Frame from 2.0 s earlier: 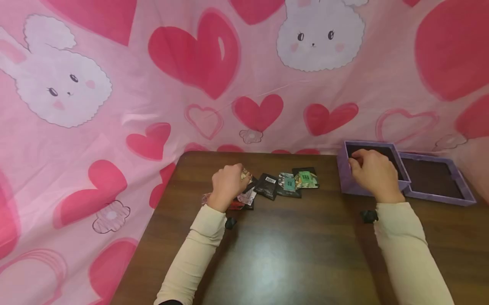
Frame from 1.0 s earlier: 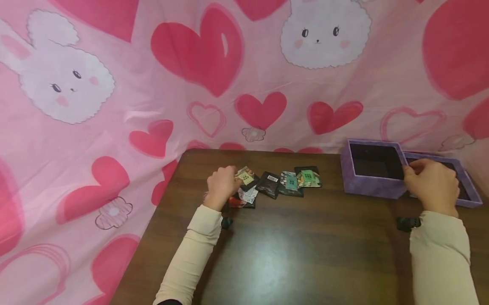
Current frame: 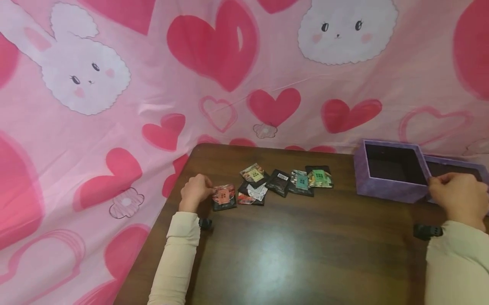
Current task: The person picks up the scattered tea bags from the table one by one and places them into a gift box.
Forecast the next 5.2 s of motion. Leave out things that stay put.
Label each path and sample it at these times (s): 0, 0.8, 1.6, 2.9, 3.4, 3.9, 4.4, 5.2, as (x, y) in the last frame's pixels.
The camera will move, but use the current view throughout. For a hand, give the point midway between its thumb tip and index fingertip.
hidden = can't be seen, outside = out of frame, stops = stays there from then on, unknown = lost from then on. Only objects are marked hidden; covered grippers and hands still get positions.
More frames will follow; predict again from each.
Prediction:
orange-label tea bag: (224, 197) (224, 197) (221, 194) (274, 164) (303, 160) (329, 157) (353, 155) (394, 155)
left hand: (212, 190) (213, 193) (208, 185) (259, 157) (285, 154) (310, 154) (334, 153) (377, 155)

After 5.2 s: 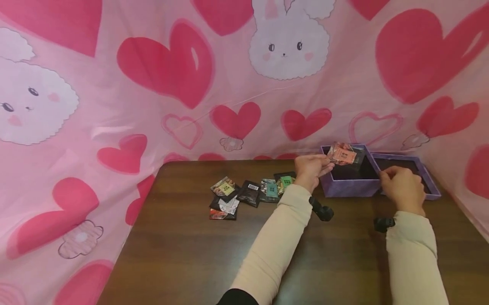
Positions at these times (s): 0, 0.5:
orange-label tea bag: (345, 156) (342, 173)

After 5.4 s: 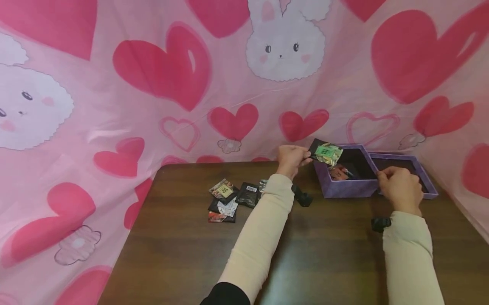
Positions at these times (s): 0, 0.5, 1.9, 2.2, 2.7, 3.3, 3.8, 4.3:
green-label tea bag: (326, 153) (342, 174) stops
teal-label tea bag: (263, 186) (263, 186) (263, 186) (263, 186) (263, 186) (271, 189) (271, 188) (273, 184)
left hand: (310, 150) (331, 152) (266, 166) (261, 174) stops

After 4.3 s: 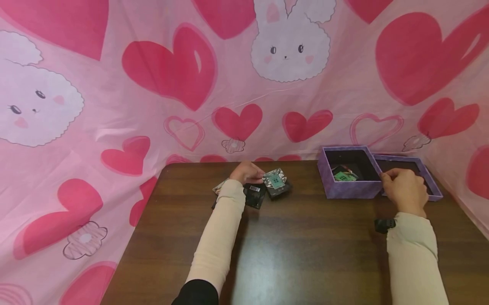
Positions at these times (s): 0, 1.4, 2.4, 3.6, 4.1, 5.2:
teal-label tea bag: (277, 183) (299, 160) (322, 160) (344, 175) stops
left hand: (264, 175) (285, 156) (307, 155) (323, 160) (301, 159) (247, 173)

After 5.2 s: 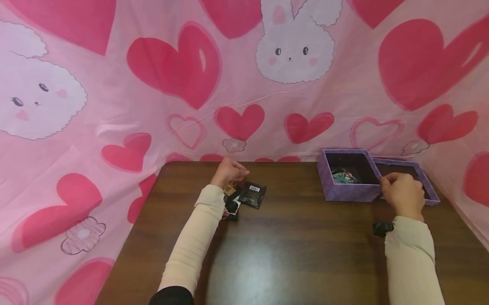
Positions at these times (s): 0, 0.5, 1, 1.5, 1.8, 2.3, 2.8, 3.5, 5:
black tea bag with barcode: (253, 195) (253, 195) (255, 194) (256, 195) (256, 196) (256, 196) (261, 195) (281, 182) (319, 165)
left hand: (247, 173) (249, 184) (250, 185) (263, 187) (268, 192) (264, 184) (260, 181) (274, 168) (305, 154)

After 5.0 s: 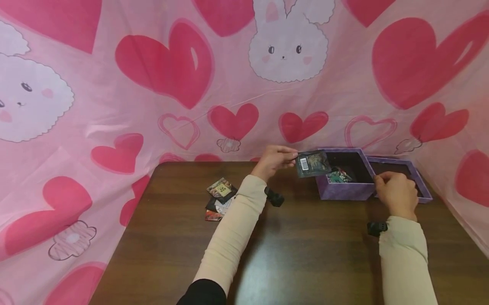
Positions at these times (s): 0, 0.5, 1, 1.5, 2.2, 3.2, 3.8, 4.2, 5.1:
black tea bag with barcode: (313, 164) (331, 163) (342, 164) (348, 160) (341, 175) stops
left hand: (300, 153) (315, 154) (327, 156) (333, 154) (318, 154) (278, 159) (252, 164) (234, 166) (207, 185)

